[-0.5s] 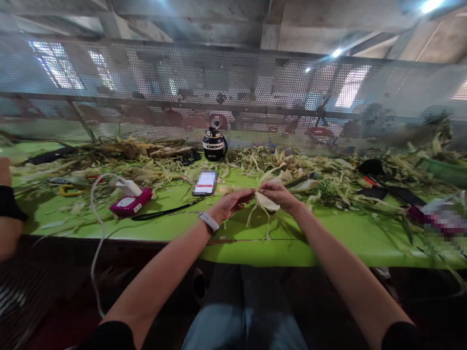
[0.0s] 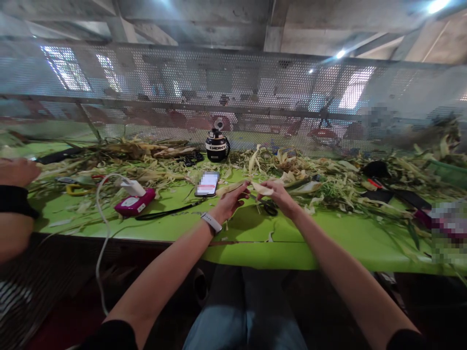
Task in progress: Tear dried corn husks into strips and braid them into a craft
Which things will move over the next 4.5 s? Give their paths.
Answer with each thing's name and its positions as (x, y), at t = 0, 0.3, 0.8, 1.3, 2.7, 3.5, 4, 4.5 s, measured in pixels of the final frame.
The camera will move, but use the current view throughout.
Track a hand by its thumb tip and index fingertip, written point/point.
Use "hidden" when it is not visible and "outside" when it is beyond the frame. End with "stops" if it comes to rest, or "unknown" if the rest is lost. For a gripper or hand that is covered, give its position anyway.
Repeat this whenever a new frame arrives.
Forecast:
left hand: (250, 185)/(249, 186) (251, 187)/(252, 188) (252, 189)/(251, 189) (246, 191)/(245, 193) (249, 185)/(243, 194) (250, 184)/(248, 190) (254, 189)/(251, 192) (250, 185)/(247, 190)
right hand: (260, 190)/(259, 192) (255, 193)/(258, 193) (256, 194)/(256, 193) (258, 192)/(258, 193) (262, 192)/(259, 195) (257, 197)/(258, 202) (257, 201)/(258, 205) (254, 203)/(256, 207)

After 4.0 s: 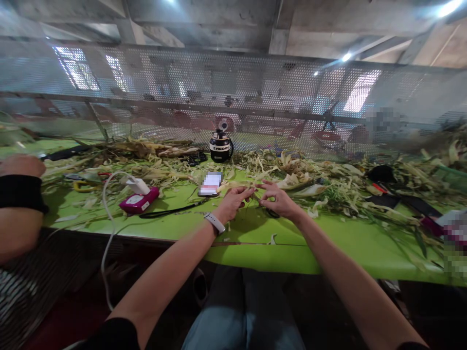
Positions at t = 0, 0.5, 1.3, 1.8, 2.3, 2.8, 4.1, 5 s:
corn husk strip braid: (255, 189) (253, 189) (250, 193) (251, 194) (252, 195) (264, 202) (268, 195) (256, 195)
left hand: (257, 190)/(254, 193) (254, 187)/(250, 191) (254, 187)/(249, 195) (256, 192)/(253, 194) (255, 191)/(253, 193) (268, 210)/(263, 211) (263, 200)/(259, 192) (258, 193)/(257, 190)
right hand: (259, 203)/(261, 207) (257, 204)/(258, 209) (250, 203)/(251, 206) (250, 204)/(253, 208) (250, 209)/(253, 211) (258, 193)/(260, 193) (280, 175)/(276, 174) (254, 195)/(257, 205)

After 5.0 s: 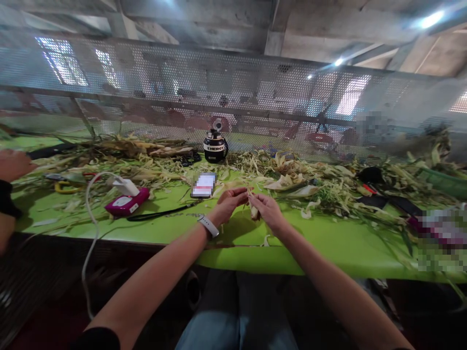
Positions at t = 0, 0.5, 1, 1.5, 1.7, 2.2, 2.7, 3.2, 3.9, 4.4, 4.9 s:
left hand: (251, 194)/(251, 191) (249, 191)/(250, 189) (246, 191)/(244, 188) (251, 191)/(256, 192) (251, 192)/(253, 197) (251, 192)/(252, 196) (253, 194)/(254, 198) (252, 191)/(252, 193) (257, 203)/(252, 211) (252, 201)/(256, 209) (259, 202)/(262, 213)
right hand: (247, 196)/(251, 206) (247, 204)/(256, 212) (249, 208)/(259, 215) (253, 205)/(258, 211) (247, 203)/(252, 210) (253, 196)/(257, 208) (262, 189)/(266, 205) (266, 192)/(270, 196) (247, 191)/(249, 197) (245, 183)/(249, 186) (246, 185)/(248, 189)

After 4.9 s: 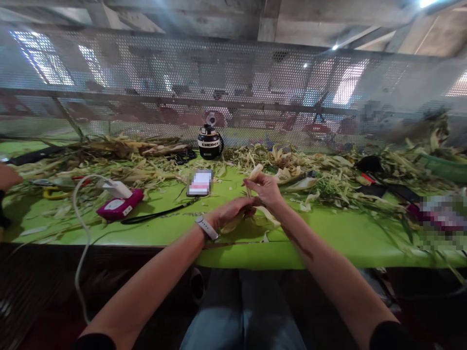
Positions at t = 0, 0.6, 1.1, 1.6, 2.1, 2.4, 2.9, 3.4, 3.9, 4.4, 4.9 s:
corn husk strip braid: (250, 199) (246, 194) (245, 195) (238, 192) (238, 189) (236, 191) (242, 190) (250, 192) (252, 191) (252, 190) (247, 186)
left hand: (257, 198)/(261, 209) (253, 190)/(253, 200) (251, 186)/(253, 196) (240, 176)/(245, 182) (241, 180)/(239, 182) (237, 181)/(238, 183) (251, 187)/(247, 192) (253, 188)/(250, 194) (248, 192)/(251, 187) (251, 191)/(250, 188) (247, 186)/(245, 184)
right hand: (243, 181)/(246, 184) (249, 181)/(260, 192) (261, 174)/(264, 180) (243, 195)/(243, 200) (243, 197)/(245, 204) (244, 203)/(248, 210) (245, 190)/(245, 181) (258, 177)/(260, 184) (264, 174)/(265, 183) (260, 174)/(264, 185) (251, 190)/(251, 187)

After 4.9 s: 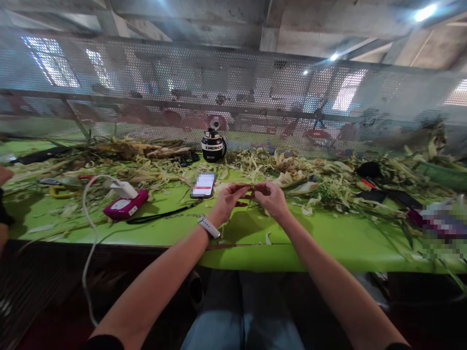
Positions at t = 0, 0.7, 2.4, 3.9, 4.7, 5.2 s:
right hand: (254, 193)/(254, 190) (256, 196)/(250, 198) (247, 199)/(249, 203) (250, 195)/(253, 200) (248, 201)/(250, 205) (249, 198)/(252, 201)

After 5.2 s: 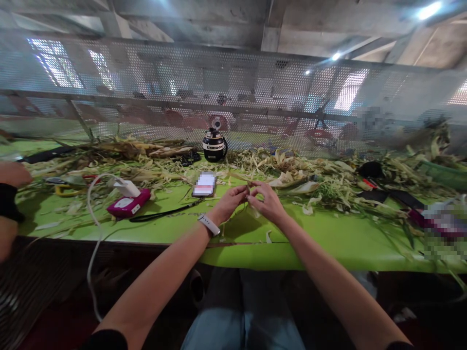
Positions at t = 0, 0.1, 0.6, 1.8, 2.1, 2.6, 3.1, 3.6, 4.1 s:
corn husk strip braid: (248, 189) (250, 192) (247, 190) (252, 196) (252, 204) (254, 192) (249, 188) stops
left hand: (253, 193)/(253, 189) (253, 192)/(253, 189) (250, 189)/(249, 193) (252, 194)/(252, 200) (259, 204)/(261, 205) (257, 196)/(256, 197) (251, 191)/(250, 191) stops
right hand: (250, 197)/(253, 201) (251, 193)/(255, 195) (251, 193)/(253, 198) (261, 182)/(264, 192) (250, 189)/(251, 195) (256, 175)/(253, 185) (255, 188)/(253, 190) (255, 188)/(248, 187) (256, 185)/(253, 188)

